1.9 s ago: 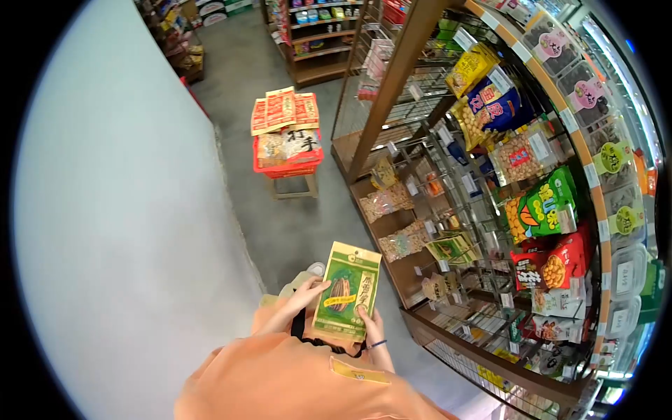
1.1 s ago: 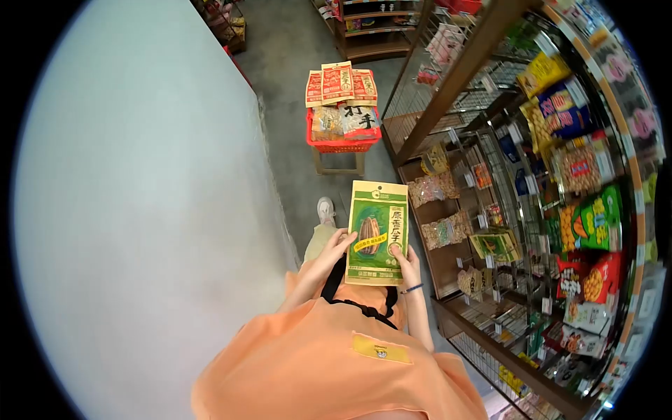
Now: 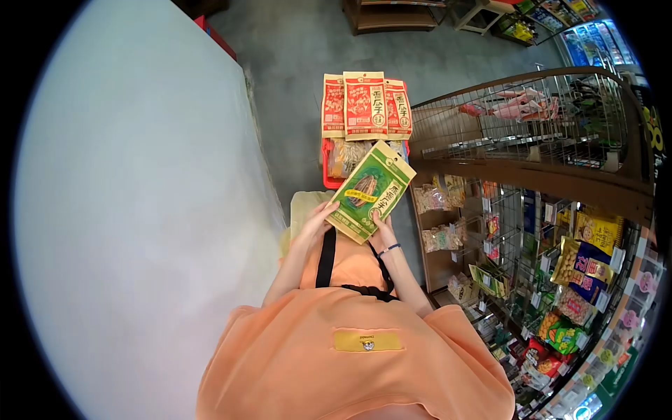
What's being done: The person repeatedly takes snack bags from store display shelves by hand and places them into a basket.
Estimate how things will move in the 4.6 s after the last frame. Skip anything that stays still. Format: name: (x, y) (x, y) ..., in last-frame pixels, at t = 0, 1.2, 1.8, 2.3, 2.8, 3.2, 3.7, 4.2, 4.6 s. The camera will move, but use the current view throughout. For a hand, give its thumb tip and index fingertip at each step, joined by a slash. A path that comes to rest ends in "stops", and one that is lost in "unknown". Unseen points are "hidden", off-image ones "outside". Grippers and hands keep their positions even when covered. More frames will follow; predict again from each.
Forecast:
green sunflower seed bag: (371, 192) (358, 164) (361, 162) stops
left hand: (339, 205)/(338, 202) (335, 163)/(334, 164) (333, 173)/(328, 176) (303, 228)/(302, 228) (304, 238)/(302, 237) (357, 271)/(355, 267) (381, 302)/(380, 299) (416, 280)/(413, 279) (477, 281)/(485, 266)
right hand: (374, 212)/(376, 205) (386, 175)/(390, 179) (395, 186)/(406, 189) (390, 252)/(395, 252) (390, 276)/(392, 274) (387, 329)/(389, 326) (362, 343)/(363, 342) (414, 325)/(413, 324) (467, 299)/(471, 298)

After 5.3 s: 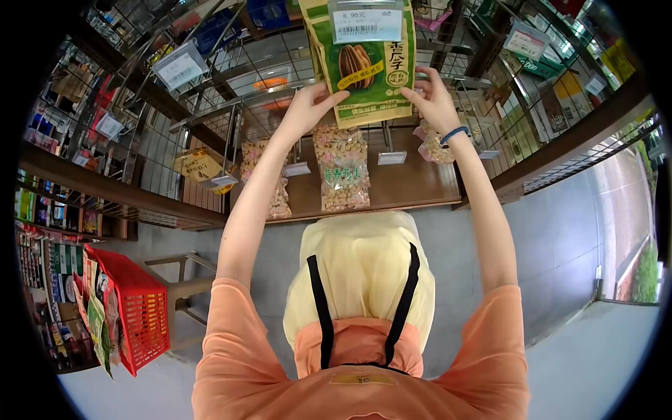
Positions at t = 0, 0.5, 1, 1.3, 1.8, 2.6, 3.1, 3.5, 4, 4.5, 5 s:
green sunflower seed bag: (366, 63) (361, 62) (364, 75) (359, 109) (362, 131) outside hidden hidden hidden (75, 354) (66, 343)
left hand: (344, 95)/(339, 95) (333, 95)/(327, 97) (328, 114)/(322, 112) (314, 164)/(311, 162) (301, 207)/(308, 195) outside unknown
right hand: (405, 87)/(412, 71) (392, 92)/(400, 81) (397, 121)/(402, 113) (405, 171)/(408, 161) (415, 221)/(414, 182) outside unknown

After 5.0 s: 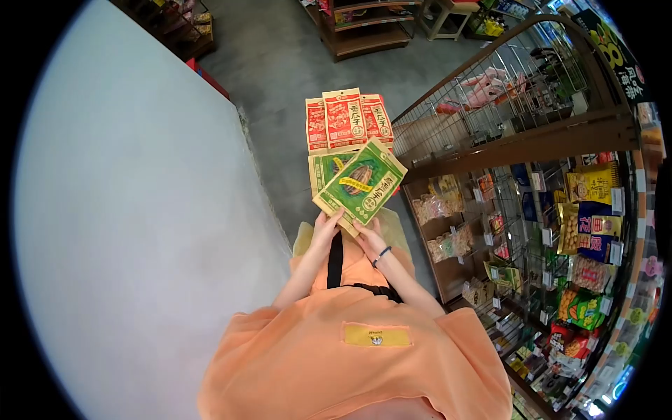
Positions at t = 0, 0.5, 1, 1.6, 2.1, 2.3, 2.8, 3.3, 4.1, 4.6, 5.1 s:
green sunflower seed bag: (360, 186) (349, 178) stops
left hand: (340, 208)/(341, 204) (319, 181)/(321, 182) (320, 172)/(319, 173) (317, 174)/(311, 172) (294, 213)/(295, 216) (300, 218)/(299, 219) (324, 247)/(324, 244) (369, 291)/(367, 289) (432, 296)/(431, 295) (488, 271)/(491, 257) (489, 277)/(496, 267)
right hand: (356, 221)/(365, 214) (400, 178)/(396, 174) (385, 180)/(386, 177) (392, 199)/(392, 194) (405, 265)/(408, 261) (391, 291)/(390, 291) (378, 323)/(378, 323) (388, 353)/(390, 352) (438, 327)/(439, 327) (499, 285)/(508, 287) (497, 288)/(502, 285)

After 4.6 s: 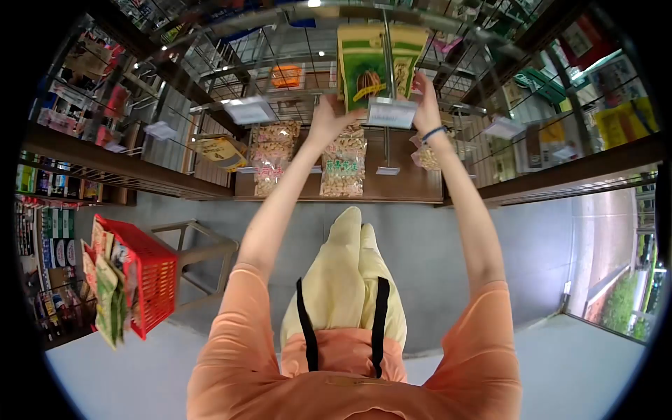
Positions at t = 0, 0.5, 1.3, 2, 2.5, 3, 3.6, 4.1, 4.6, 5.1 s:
green sunflower seed bag: (378, 68) (374, 94) (368, 154) (361, 203) (342, 234) (318, 239) (193, 416) outside outside (111, 380)
left hand: (357, 113)/(334, 100) (356, 117)/(346, 94) (344, 185)/(338, 155) (343, 243)/(339, 203) (331, 264)/(335, 238) (319, 283)/(314, 255) outside/(226, 392) outside outside (129, 406)/(133, 397)
right hand: (396, 94)/(417, 75) (396, 100)/(400, 87) (395, 165)/(402, 143) (392, 220)/(400, 197) (369, 238)/(370, 228) (358, 238)/(357, 234) (242, 383)/(257, 358) outside/(208, 418) (224, 418)/(223, 389) (135, 367)/(133, 350)

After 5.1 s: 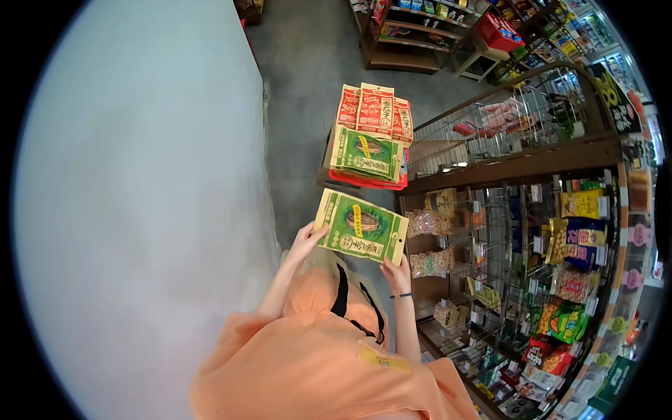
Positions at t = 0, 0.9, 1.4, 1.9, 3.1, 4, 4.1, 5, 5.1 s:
green sunflower seed bag: (361, 227) (384, 174) (377, 153) (368, 150) stops
left hand: (327, 229)/(330, 226) (355, 186)/(352, 185) (343, 158)/(341, 156) (335, 151)/(332, 148) (301, 189)/(299, 193) (360, 290)/(359, 287) (359, 318)/(360, 315) (345, 282)/(343, 276) (371, 289)/(365, 287)
right hand: (387, 259)/(392, 252) (411, 187)/(412, 184) (400, 174)/(404, 172) (391, 172)/(397, 172) (390, 216)/(400, 223) (353, 354)/(356, 355) (340, 363)/(341, 364) (360, 355)/(359, 354) (373, 348)/(371, 347)

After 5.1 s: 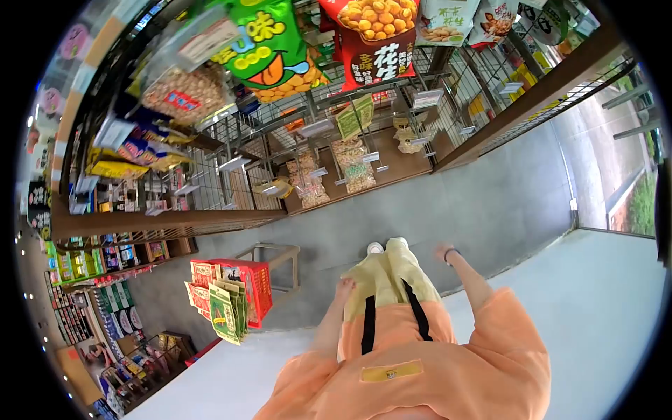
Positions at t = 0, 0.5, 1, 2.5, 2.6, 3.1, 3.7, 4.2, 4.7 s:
green sunflower seed bag: (355, 117) (355, 117) (356, 116) (370, 184) (370, 186) (382, 222) (375, 224) (359, 267) (378, 278)
left hand: (351, 277)/(353, 280) (347, 132)/(329, 122) (352, 131)/(350, 124) (358, 195)/(355, 185) (357, 198)/(354, 188) (371, 229)/(371, 226) (369, 237)/(368, 237) (347, 292)/(355, 288) (377, 328)/(374, 317)
right hand: (432, 252)/(434, 251) (369, 123)/(379, 109) (368, 118)/(375, 102) (383, 183)/(384, 171) (383, 187)/(384, 171) (395, 214)/(395, 208) (387, 215)/(385, 211) (374, 253)/(371, 245) (404, 276)/(398, 264)

